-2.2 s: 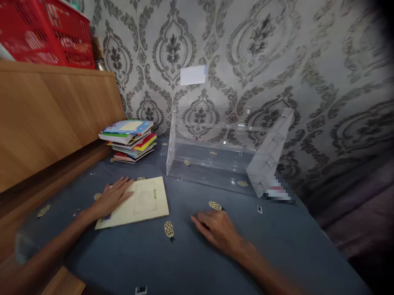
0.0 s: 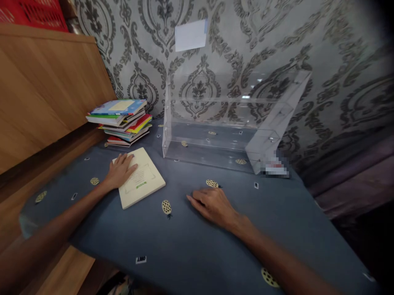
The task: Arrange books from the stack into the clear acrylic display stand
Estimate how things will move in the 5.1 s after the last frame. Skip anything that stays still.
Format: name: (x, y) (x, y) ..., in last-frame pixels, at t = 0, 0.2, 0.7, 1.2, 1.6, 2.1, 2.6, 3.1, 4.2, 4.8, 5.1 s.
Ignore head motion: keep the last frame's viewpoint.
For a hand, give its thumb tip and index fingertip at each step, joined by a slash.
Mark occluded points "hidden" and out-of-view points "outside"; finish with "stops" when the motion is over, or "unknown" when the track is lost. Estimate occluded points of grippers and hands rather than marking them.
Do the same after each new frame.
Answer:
cream paperback book: (138, 176) (137, 176) (139, 186) (159, 198) (179, 209) (215, 218) (215, 218) (213, 221) (212, 220) (214, 220) (220, 217)
left hand: (135, 165)/(132, 157) (139, 166)/(139, 155) (143, 176)/(145, 161) unknown
right hand: (188, 195)/(197, 206) (189, 195)/(198, 206) (191, 192)/(203, 206) (200, 185)/(216, 198) (217, 186)/(231, 202) (224, 186)/(220, 176) (223, 188)/(218, 180) (222, 188)/(217, 180) (225, 187)/(219, 182) (225, 186)/(218, 182) (231, 183)/(222, 178)

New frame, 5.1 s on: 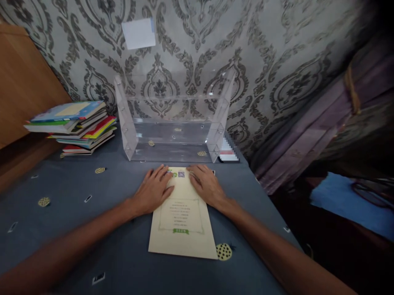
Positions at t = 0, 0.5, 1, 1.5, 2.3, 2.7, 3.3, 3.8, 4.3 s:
black smartphone: (227, 152) (227, 152) (227, 152) (227, 152) (227, 152) (225, 147) (254, 142) (289, 173) (291, 177)
left hand: (172, 186)/(173, 176) (173, 182)/(176, 174) (172, 182)/(177, 175) (188, 186)/(192, 175) (189, 185)/(195, 174) stops
right hand: (191, 175)/(185, 171) (195, 173)/(191, 169) (201, 171)/(194, 167) (204, 170)/(196, 163) (219, 166)/(211, 164) (218, 154)/(234, 145) (256, 144)/(255, 145) (264, 189)/(332, 177) (267, 191)/(344, 182)

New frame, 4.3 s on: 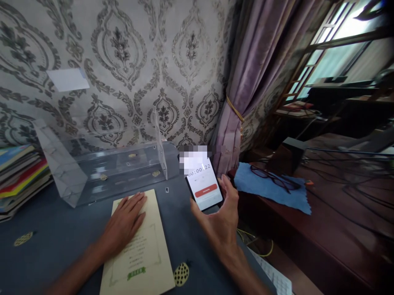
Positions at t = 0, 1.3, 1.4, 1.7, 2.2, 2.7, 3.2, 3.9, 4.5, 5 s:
black smartphone: (201, 180) (205, 179) (206, 179) (206, 179) (191, 157) (172, 155) (171, 157) (171, 158) (172, 162) (172, 164)
right hand: (195, 195)/(223, 175) (197, 197)/(230, 179) (198, 197)/(231, 179) (200, 197)/(233, 179) (187, 169)/(202, 156) (170, 165)/(178, 155) (170, 166)/(177, 157) (168, 167)/(177, 159) (170, 171)/(179, 159) (149, 210)/(140, 204)

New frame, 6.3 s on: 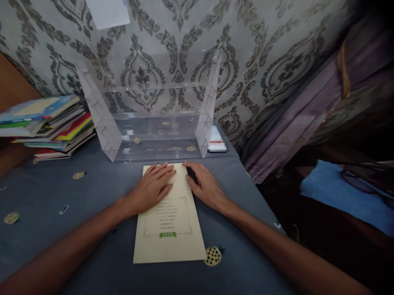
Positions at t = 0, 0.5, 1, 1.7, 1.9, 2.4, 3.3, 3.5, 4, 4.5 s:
left hand: (171, 185)/(177, 173) (174, 192)/(184, 182) (183, 242)/(199, 231) (186, 267)/(198, 246) (187, 275)/(198, 247) (151, 188)/(153, 175) (150, 188)/(154, 175) (147, 196)/(153, 184) (117, 259)/(148, 261) (163, 271)/(188, 267)
right hand: (188, 177)/(180, 166) (188, 177)/(179, 166) (187, 176)/(178, 167) (187, 177)/(178, 166) (187, 177)/(178, 166) (186, 185)/(180, 174) (196, 249)/(185, 242) (193, 253)/(185, 242) (201, 243)/(190, 237) (203, 244)/(193, 237)

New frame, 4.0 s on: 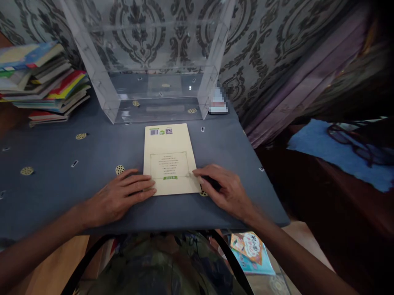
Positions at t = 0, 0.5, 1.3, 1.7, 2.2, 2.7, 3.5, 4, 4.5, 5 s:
left hand: (132, 193)/(157, 193) (170, 197)/(189, 194) (191, 193)/(202, 187) (192, 192)/(201, 186) (192, 191)/(199, 186) (192, 189)/(199, 184) (190, 190)/(199, 185) (191, 190)/(200, 184) (194, 195)/(200, 184) (183, 141)/(187, 134)
right hand: (201, 178)/(192, 175) (203, 178)/(194, 175) (193, 148)/(183, 142) (185, 132)/(178, 127) (186, 134)/(178, 126) (184, 135)/(177, 128) (183, 135)/(176, 129) (184, 136)/(176, 129) (185, 134)/(176, 126) (188, 128)/(181, 121)

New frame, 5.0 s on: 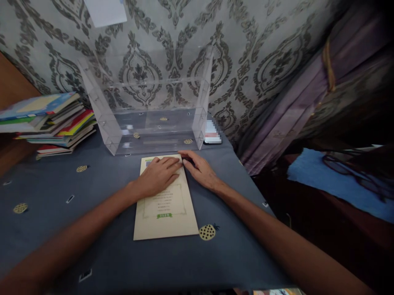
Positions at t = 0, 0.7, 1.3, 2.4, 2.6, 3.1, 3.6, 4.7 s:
cream paperback book: (163, 194) (163, 194) (162, 194) (131, 195) (131, 195) (131, 194) (131, 195) (137, 191)
left hand: (179, 174)/(183, 166) (181, 169)/(183, 163) (180, 170)/(183, 166) (166, 181)/(162, 179) (166, 180)/(162, 180) (165, 177)/(160, 181) (166, 178)/(161, 181) (97, 216)/(127, 196)
right hand: (184, 161)/(176, 153) (185, 160)/(178, 153) (186, 161)/(178, 154) (181, 173)/(171, 163) (181, 173)/(171, 163) (181, 172)/(172, 161) (184, 170)/(174, 158) (176, 176)/(172, 175)

